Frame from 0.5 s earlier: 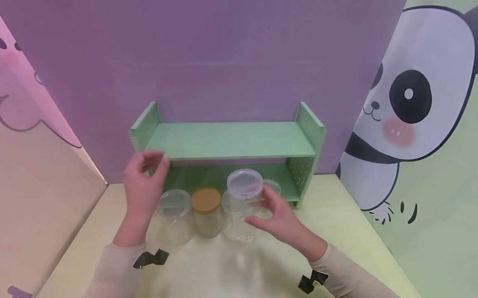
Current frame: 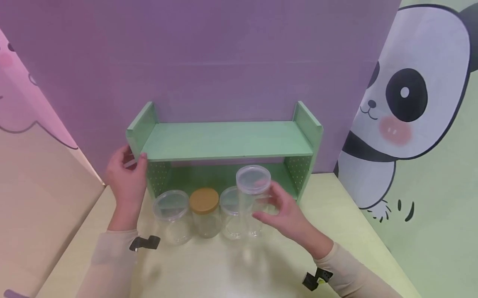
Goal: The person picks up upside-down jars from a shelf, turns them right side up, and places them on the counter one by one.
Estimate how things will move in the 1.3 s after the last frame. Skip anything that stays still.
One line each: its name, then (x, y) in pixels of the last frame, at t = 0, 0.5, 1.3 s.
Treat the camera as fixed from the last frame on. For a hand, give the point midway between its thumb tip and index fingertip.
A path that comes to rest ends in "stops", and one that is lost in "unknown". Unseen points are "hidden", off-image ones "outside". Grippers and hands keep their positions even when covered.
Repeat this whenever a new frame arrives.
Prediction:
clear plastic jar with translucent lid: (252, 200) (271, 198) (294, 202)
right hand: (247, 198) (268, 195) (288, 193)

